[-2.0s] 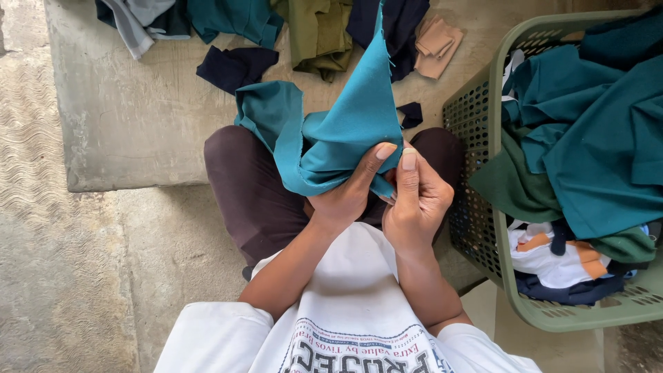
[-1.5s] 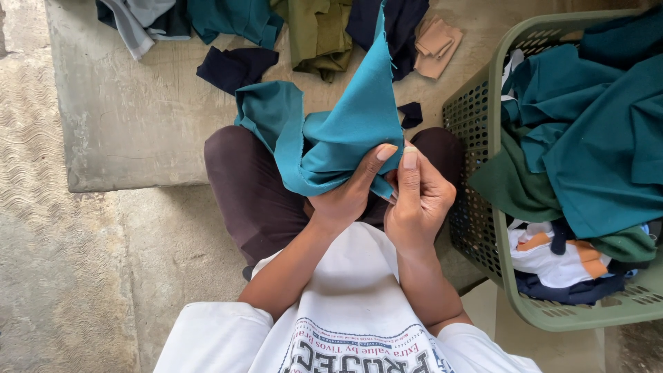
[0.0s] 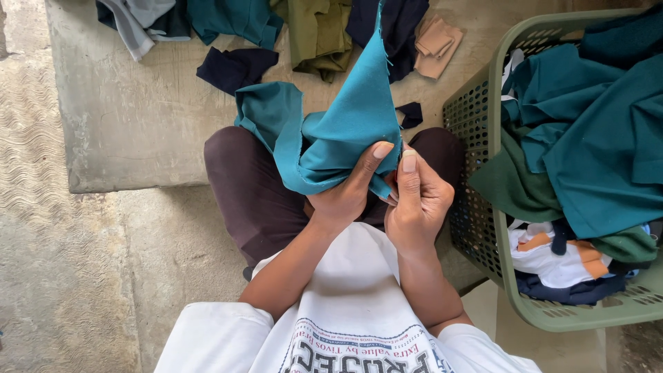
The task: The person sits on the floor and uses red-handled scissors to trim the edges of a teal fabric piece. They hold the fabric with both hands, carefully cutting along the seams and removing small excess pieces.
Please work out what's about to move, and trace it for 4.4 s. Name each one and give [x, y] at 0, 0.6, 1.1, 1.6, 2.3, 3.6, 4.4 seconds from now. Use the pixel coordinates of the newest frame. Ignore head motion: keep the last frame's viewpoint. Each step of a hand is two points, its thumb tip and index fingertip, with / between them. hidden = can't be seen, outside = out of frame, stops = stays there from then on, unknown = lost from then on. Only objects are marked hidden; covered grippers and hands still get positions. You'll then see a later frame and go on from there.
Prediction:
teal fabric piece: [333, 138] [333, 138] [333, 137] [332, 138] [335, 139] [336, 150] [340, 156]
red-handled thread snips: [399, 166] [399, 166] [399, 165] [414, 161] [449, 150] [460, 123] [479, 111]
left hand: [379, 147]/[373, 156] [379, 146]/[371, 151] [380, 148]/[372, 154] [381, 150]/[375, 153] [387, 150]/[371, 183] [381, 177]/[373, 164] [384, 185]/[377, 176]
right hand: [407, 161]/[394, 139] [411, 161]/[395, 138] [407, 160]/[394, 137] [440, 154]/[402, 126] [420, 134]/[412, 132] [429, 101]/[423, 107] [446, 90]/[439, 98]

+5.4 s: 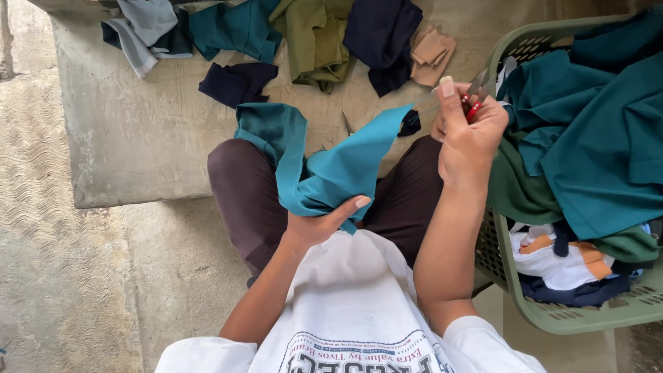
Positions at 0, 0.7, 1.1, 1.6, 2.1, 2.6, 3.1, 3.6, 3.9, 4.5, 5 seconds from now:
teal fabric piece: [324, 169] [312, 159] [320, 166] [332, 178] [339, 207] [332, 192] [332, 188] [327, 185] [327, 188] [334, 188] [335, 189]
red-handled thread snips: [473, 100] [412, 162] [418, 136] [415, 136] [403, 165] [419, 155] [421, 146] [404, 160] [390, 160] [394, 162] hidden
left hand: [371, 194]/[345, 218] [332, 195]/[315, 161] [360, 198]/[344, 204] [296, 258]/[316, 255] [351, 182]/[371, 149] [359, 159]/[336, 152] [364, 162]/[333, 172] [361, 143]/[316, 167] [367, 148]/[314, 170] [371, 145]/[322, 169] [371, 145]/[327, 170]
right hand: [447, 81]/[438, 94] [383, 171]/[392, 165] [398, 134]/[381, 128] [378, 131]/[377, 138] [367, 172]/[371, 177] [379, 160]/[383, 157] [387, 138]/[385, 143] [414, 154]/[384, 141] [397, 157]/[378, 137] [400, 156]/[384, 148] [397, 156]/[384, 147]

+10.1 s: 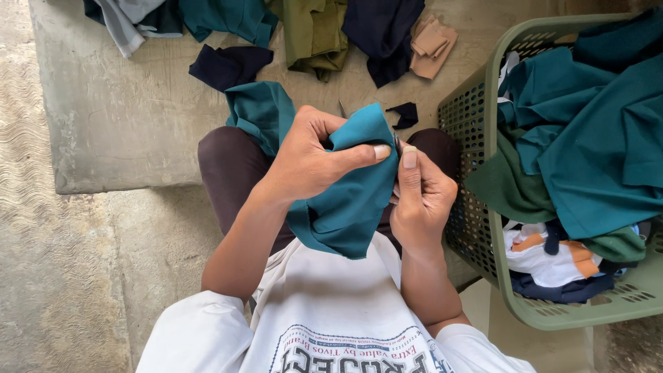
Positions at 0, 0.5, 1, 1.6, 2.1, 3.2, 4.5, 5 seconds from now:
teal fabric piece: [338, 190] [337, 190] [336, 189] [336, 189] [336, 189] [334, 188] [323, 202] [322, 195]
red-handled thread snips: [398, 155] [396, 158] [396, 158] [398, 156] hidden [406, 157] [407, 163] [441, 138]
left hand: [384, 152]/[324, 169] [382, 154]/[323, 168] [380, 153]/[322, 168] [383, 153]/[322, 166] [383, 153]/[323, 167] [384, 151]/[327, 166] [363, 168]/[372, 158] [357, 165]/[365, 155]
right hand: [408, 156]/[386, 145] [402, 153]/[383, 144] [403, 153]/[381, 144] [407, 154]/[384, 147] [402, 154]/[384, 147] [420, 148]/[388, 135] [372, 156]/[374, 152] [413, 124]/[411, 132]

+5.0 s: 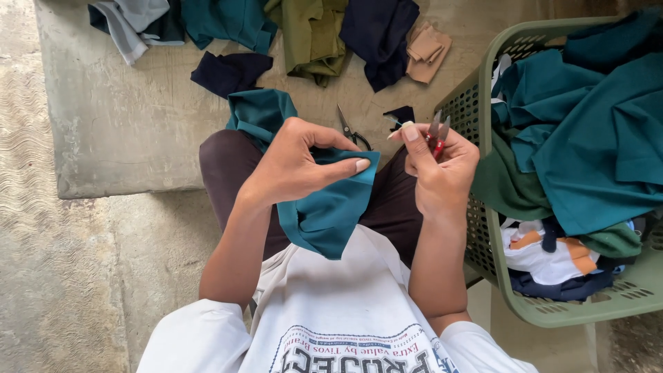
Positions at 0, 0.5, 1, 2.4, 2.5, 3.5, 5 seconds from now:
teal fabric piece: [321, 195] [315, 187] [341, 175] [325, 160] [323, 161] [317, 183] [306, 171]
red-handled thread snips: [436, 139] [425, 170] [402, 151] [399, 151] [399, 153] [405, 154] [375, 187]
left hand: [355, 166]/[362, 155] [350, 151]/[355, 144] [351, 157]/[329, 120] [294, 116]/[302, 75] [295, 108]/[309, 71] [350, 139]/[336, 161] [323, 122]/[315, 151]
right hand: [409, 125]/[407, 133] [394, 164]/[388, 149] [372, 140]/[372, 146] [369, 142]/[365, 140] [370, 143]/[365, 145] [362, 134]/[360, 133] [365, 201]/[368, 188]

